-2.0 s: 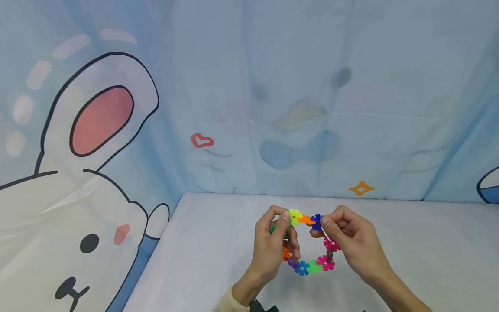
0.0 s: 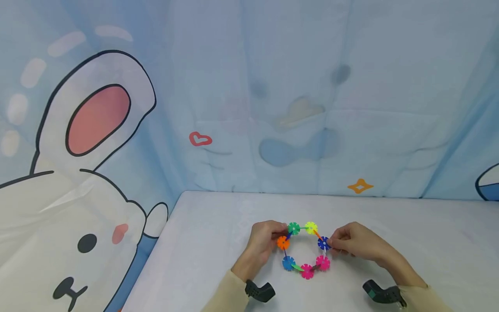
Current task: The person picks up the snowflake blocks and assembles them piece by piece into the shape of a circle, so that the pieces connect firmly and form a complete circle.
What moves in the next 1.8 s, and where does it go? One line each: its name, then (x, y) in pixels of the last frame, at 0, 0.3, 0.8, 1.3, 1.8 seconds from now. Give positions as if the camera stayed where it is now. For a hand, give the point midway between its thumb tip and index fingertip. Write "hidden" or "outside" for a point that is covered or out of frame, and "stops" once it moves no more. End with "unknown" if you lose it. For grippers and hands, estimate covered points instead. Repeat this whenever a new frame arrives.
colorful snowflake block ring: (304, 250) (310, 251) (312, 251) (311, 242) (310, 240)
left hand: (299, 224) (303, 226) (305, 248) (303, 238) (302, 235)
right hand: (340, 241) (351, 250) (343, 249) (338, 247) (338, 245)

